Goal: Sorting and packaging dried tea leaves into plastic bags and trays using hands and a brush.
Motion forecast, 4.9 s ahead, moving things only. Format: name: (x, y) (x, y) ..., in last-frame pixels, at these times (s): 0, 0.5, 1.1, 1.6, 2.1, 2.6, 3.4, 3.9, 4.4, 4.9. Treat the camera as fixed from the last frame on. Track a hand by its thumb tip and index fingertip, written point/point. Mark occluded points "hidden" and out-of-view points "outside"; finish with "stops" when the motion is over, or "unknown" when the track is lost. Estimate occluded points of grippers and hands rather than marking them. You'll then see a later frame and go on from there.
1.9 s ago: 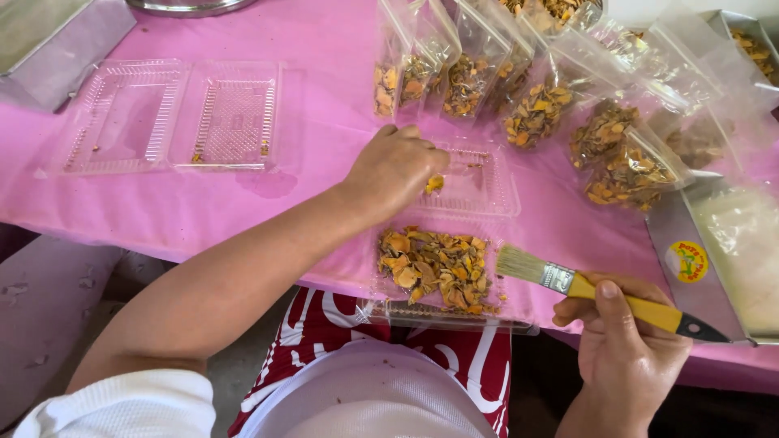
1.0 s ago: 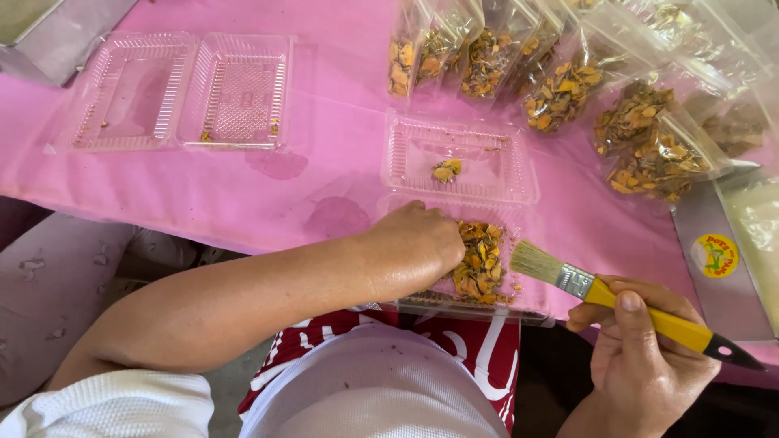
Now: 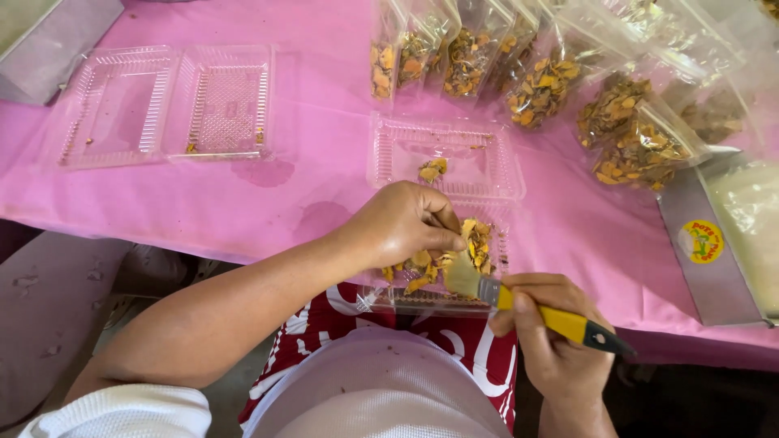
yellow-handled paintbrush: (531, 309) (582, 309) (542, 319) (567, 335) (630, 326) (634, 318) (611, 319) (596, 325) (577, 310) (618, 295)
orange dried slice: (463, 236) (461, 211) (465, 200) (472, 223) (475, 222) (466, 155) (403, 169) stops
round yellow dried slice: hidden hidden hidden hidden hidden hidden hidden hidden (482, 242) (454, 186)
left hand: (467, 245)/(458, 245) (466, 228)/(459, 229) (472, 220)/(464, 220) (475, 241)/(469, 245) (478, 239)/(483, 233) (462, 158)/(470, 164) (386, 255)/(396, 278) (435, 250)/(445, 263) (474, 243)/(486, 243) (442, 186)/(461, 185)
right hand: (527, 296)/(520, 293) (569, 296)/(561, 288) (533, 303)/(524, 301) (572, 333)/(576, 322) (633, 322)/(619, 315) (656, 315)/(634, 311) (634, 317)/(617, 320) (598, 323)/(584, 318) (574, 302)/(565, 296) (623, 281)/(609, 282)

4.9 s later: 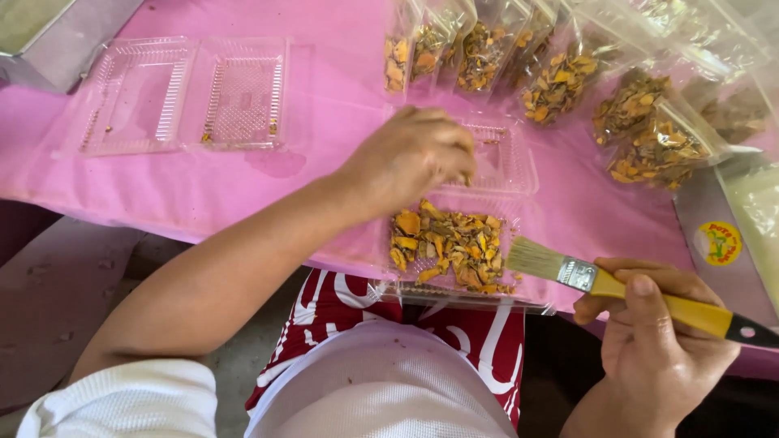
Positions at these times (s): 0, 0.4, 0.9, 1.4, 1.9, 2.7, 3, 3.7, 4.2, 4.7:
yellow-handled paintbrush: (631, 292) (632, 304) (621, 312) (606, 312) (593, 309) (612, 301) (604, 287) (627, 315) stops
clear clamshell tray of dried slices: (456, 197) (456, 197) (456, 197) (456, 197) (456, 197) (456, 197) (456, 197) (456, 197) (448, 192) (440, 185)
round yellow dried slice: (466, 179) (397, 127) stops
left hand: (454, 179)/(473, 179) (423, 208)/(407, 218) (406, 250)/(401, 261) (396, 239)/(398, 256) (451, 228)/(451, 235) (470, 246)/(483, 254) (471, 243)/(480, 248) (440, 225)/(423, 229) (420, 219)/(431, 222) (417, 228)/(428, 218)
right hand: (636, 278)/(621, 279) (637, 291)/(623, 288) (623, 300)/(607, 290) (610, 302)/(595, 296) (596, 311)/(584, 297) (622, 289)/(614, 287) (596, 275)/(589, 274) (625, 297)/(614, 297) (627, 301)/(614, 301) (627, 304)/(615, 302)

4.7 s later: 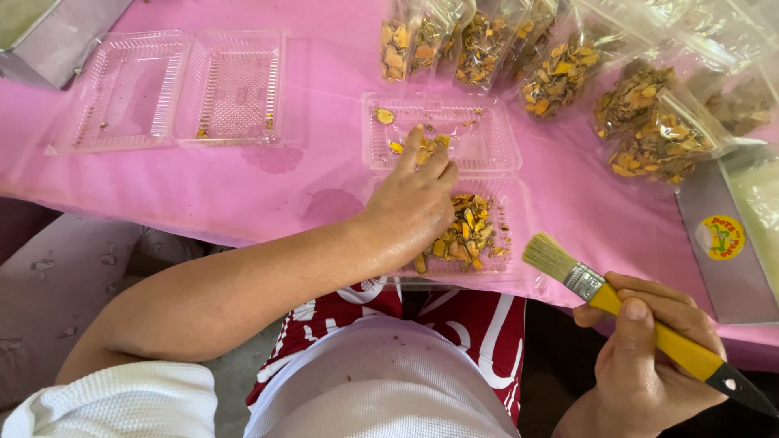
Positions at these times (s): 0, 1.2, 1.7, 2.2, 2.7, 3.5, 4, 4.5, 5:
yellow-handled paintbrush: (633, 315) (555, 295) (597, 312) (593, 315) (615, 311) (620, 317) (590, 309) (576, 298) (554, 298)
small yellow-brown dried slice: hidden hidden hidden hidden hidden hidden (487, 220) (482, 218) (471, 210)
left hand: (419, 222)/(429, 212) (431, 246)/(430, 251) (473, 232)/(465, 244) (484, 230)/(493, 234) (446, 167)/(439, 163) (452, 230)/(477, 238) (480, 236)/(487, 226) (480, 236)/(490, 221) (472, 215)/(484, 205)
right hand: (631, 298)/(619, 296) (545, 281)/(541, 281) (595, 294)/(589, 291) (594, 314)/(591, 297) (616, 292)/(606, 291) (622, 300)/(612, 295) (582, 299)/(578, 288) (563, 290)/(564, 282) (553, 293)/(552, 286)

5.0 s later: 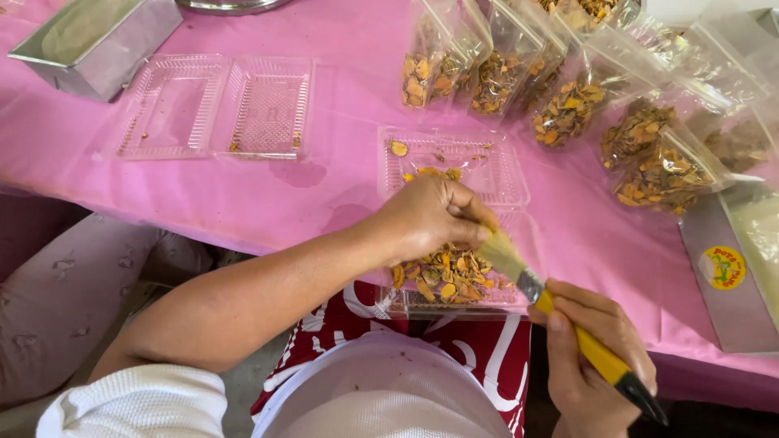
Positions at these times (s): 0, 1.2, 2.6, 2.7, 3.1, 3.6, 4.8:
yellow-handled paintbrush: (562, 316) (533, 320) (544, 313) (558, 318) (590, 326) stops
small brown dried slice: hidden hidden (468, 230) (474, 215) (464, 175) hidden hidden
left hand: (486, 236)/(496, 227) (417, 242)/(426, 258) (464, 234)/(498, 197) (461, 216)/(490, 187) (439, 177)/(465, 178) (421, 241)/(431, 249) (480, 249)/(503, 171)
right hand: (561, 312)/(561, 306) (514, 318)/(513, 308) (545, 309)/(540, 297) (548, 304)/(545, 293) (586, 314)/(580, 301) (576, 318)/(573, 301) (578, 318)/(575, 303)

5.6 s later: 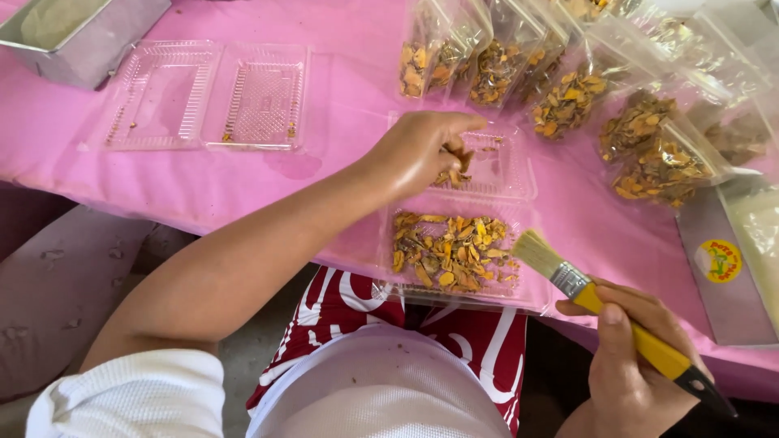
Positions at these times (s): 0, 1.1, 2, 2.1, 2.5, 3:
yellow-handled paintbrush: (611, 316) (620, 329) (592, 307) (561, 297) (566, 295) (607, 288)
left hand: (460, 157)/(484, 128) (459, 227)/(455, 244) (484, 240)/(486, 239) (483, 237)/(488, 234) stops
right hand: (606, 304)/(599, 285) (622, 318)/(613, 305) (588, 300)/(582, 286) (562, 293)/(554, 278) (564, 287)/(556, 275) (603, 284)/(595, 272)

